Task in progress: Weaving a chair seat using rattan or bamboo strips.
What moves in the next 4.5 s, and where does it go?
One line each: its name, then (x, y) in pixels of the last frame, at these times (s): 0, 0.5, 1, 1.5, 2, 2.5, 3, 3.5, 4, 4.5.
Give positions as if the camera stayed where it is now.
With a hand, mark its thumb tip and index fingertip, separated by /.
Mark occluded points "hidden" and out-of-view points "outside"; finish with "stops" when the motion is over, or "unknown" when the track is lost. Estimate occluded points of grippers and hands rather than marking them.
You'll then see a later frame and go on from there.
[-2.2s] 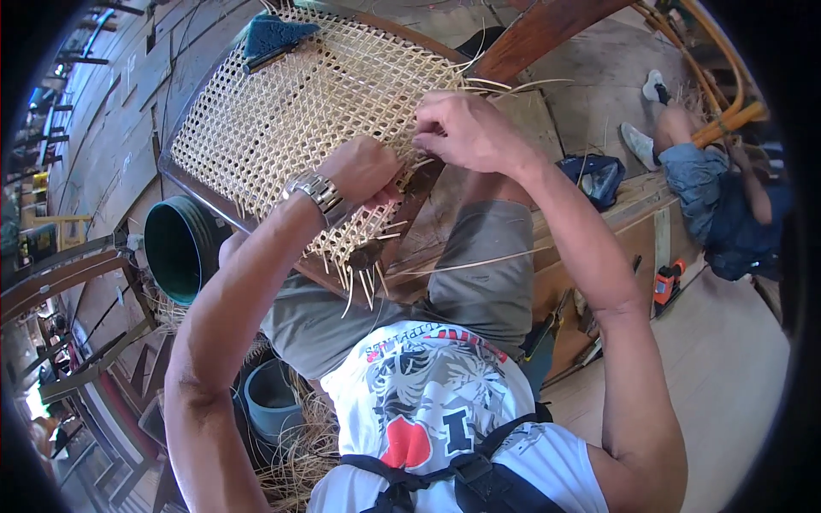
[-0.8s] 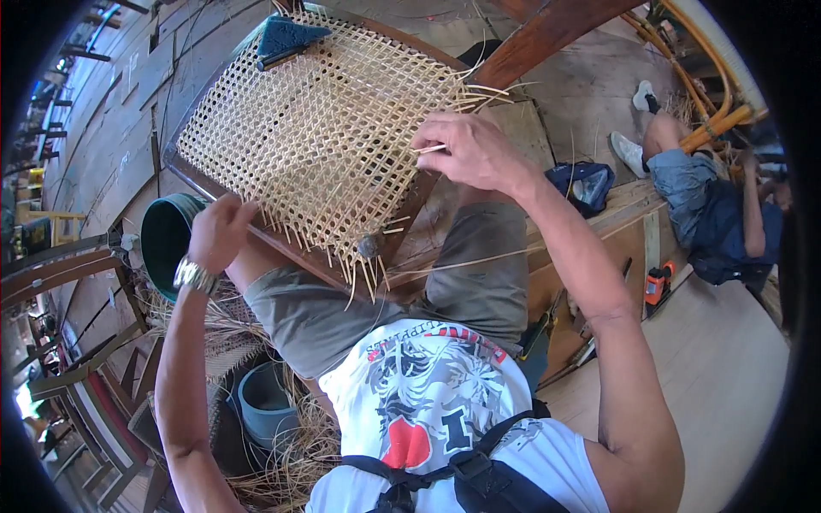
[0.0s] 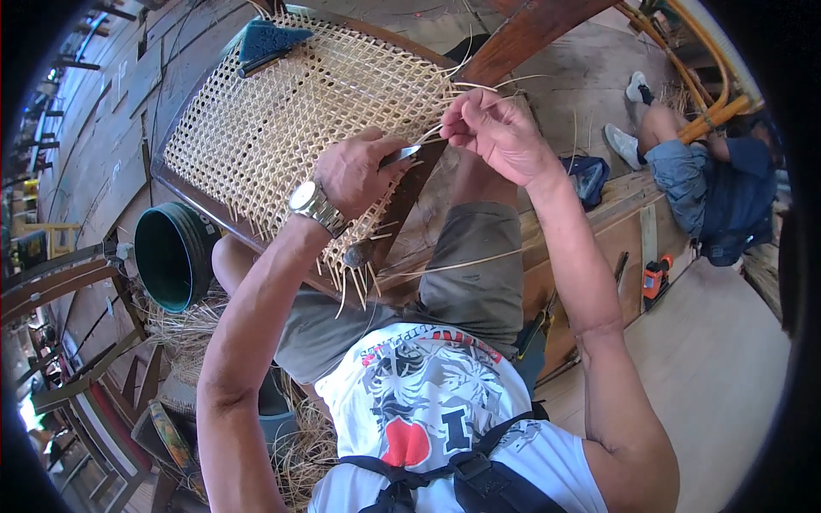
flat metal weaving tool: (400, 155) (429, 194) (352, 127) (314, 146) (345, 170) (256, 202) (272, 180) (310, 146) (303, 177) (311, 178)
yellow and green handled snips: (544, 318) (544, 318) (544, 318) (544, 318) (544, 318) (544, 318) (543, 310) (530, 250) (357, 184) (375, 195)
thin rattan weaving strand: (434, 131) (425, 140) (397, 122) (383, 129) (376, 120) (300, 161) (327, 146) (365, 127) (336, 128) (354, 144)
left hand: (406, 163)/(406, 143) (438, 222)/(426, 227) (384, 123)/(366, 132) (355, 146)/(339, 154) (354, 118)/(364, 119) (252, 166)/(265, 159) (281, 155)/(285, 140) (346, 137)/(334, 126) (333, 142)/(340, 145) (347, 153)/(353, 161)
right hand: (470, 100)/(451, 110) (440, 95)/(428, 99) (412, 123)/(414, 125) (412, 128)/(413, 129) (394, 129)/(399, 115) (592, 325)/(599, 324) (519, 322)/(537, 319) (532, 266)/(522, 231) (397, 199)/(383, 181) (409, 214)/(385, 164)

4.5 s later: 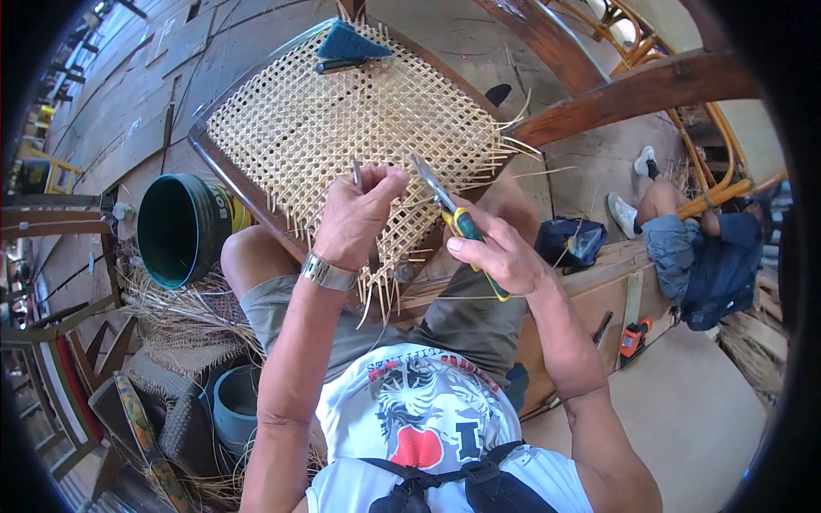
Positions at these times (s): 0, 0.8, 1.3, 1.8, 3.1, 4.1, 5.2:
flat metal weaving tool: (362, 190) (235, 194) (292, 197) (355, 203) (367, 231) (375, 225) (365, 189)
yellow and green handled snips: (457, 221) (542, 356) (541, 365) stops
thin rattan weaving strand: (410, 169) (356, 180) (394, 183) (448, 168) (449, 189) (433, 181) (387, 185)
left hand: (403, 176)/(404, 184) (286, 195)/(279, 196) (310, 215)/(326, 223) (363, 201)/(363, 209) (428, 195)/(415, 215) (402, 198)/(392, 214) (336, 191)/(308, 206)
right hand: (452, 243)/(435, 194) (531, 364)/(557, 342) (438, 189)/(431, 168) (440, 167)/(440, 168) (453, 181)/(454, 175) (444, 173)/(445, 172) (438, 188)/(438, 183)

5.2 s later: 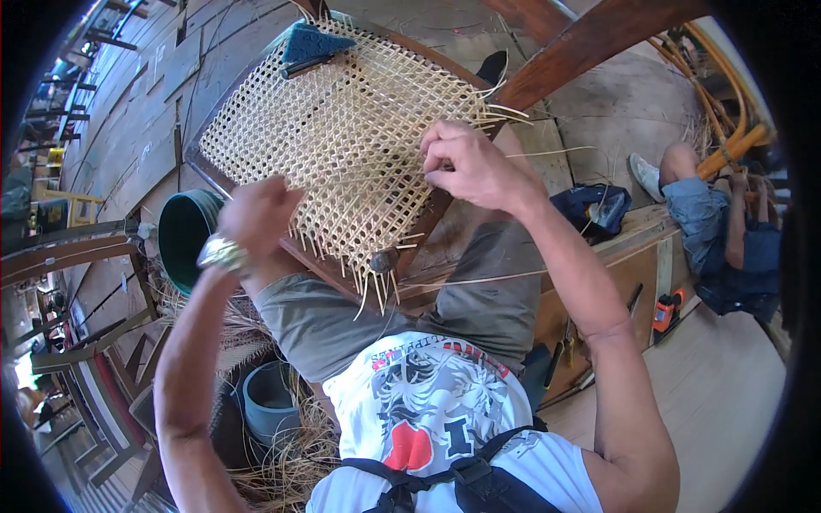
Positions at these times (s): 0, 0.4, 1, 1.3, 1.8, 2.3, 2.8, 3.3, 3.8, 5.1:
wooden chair with woven cane seat: (344, 141) (344, 141) (344, 141) (347, 141) (364, 131) (353, 131) stops
flat metal weaving tool: (348, 182) (341, 169) (243, 213) (253, 234) (273, 273) (295, 312) (337, 185) (353, 198) (397, 176) hidden
thin rattan weaving strand: (359, 177) (375, 154) (393, 155) (393, 155) (393, 155) (393, 155) (393, 155) (396, 137) (425, 149) (393, 155)
left hand: (320, 188)/(298, 207) (346, 173)/(338, 193) (259, 208)/(269, 226) (275, 225)/(292, 253) (310, 227)/(342, 239) (284, 269)/(315, 283) (333, 191)/(346, 200) (347, 201)/(355, 212) (398, 171)/(393, 189) (354, 170)/(328, 183)
right hand: (424, 170)/(425, 164) (404, 151)/(406, 150) (577, 165)/(557, 163) (572, 62)/(576, 66) (574, 25)/(571, 27) (656, 254)/(649, 248) (551, 234)/(548, 221) (414, 140)/(407, 139) (430, 140)/(441, 139) (437, 152)/(434, 147)

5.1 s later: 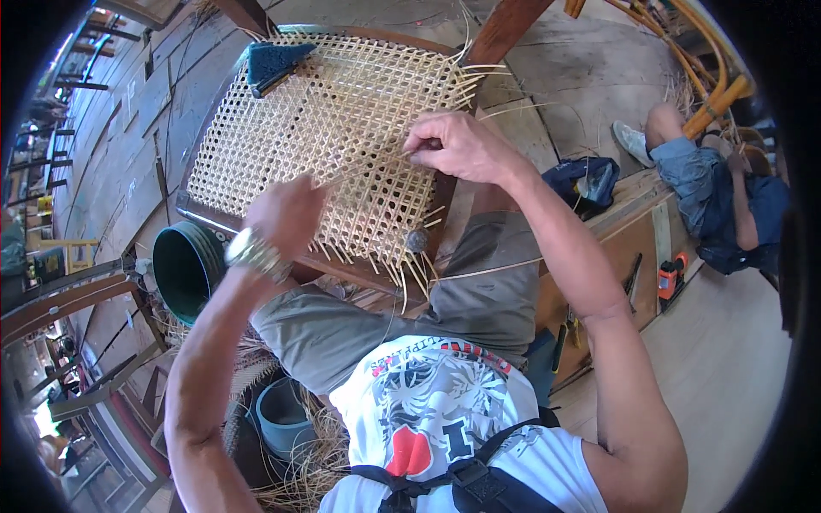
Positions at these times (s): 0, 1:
thin rattan weaving strand: (366, 164) (388, 149)
left hand: (331, 183)/(308, 200) (381, 173)/(374, 196)
right hand: (412, 153)/(409, 148) (399, 138)/(411, 132)

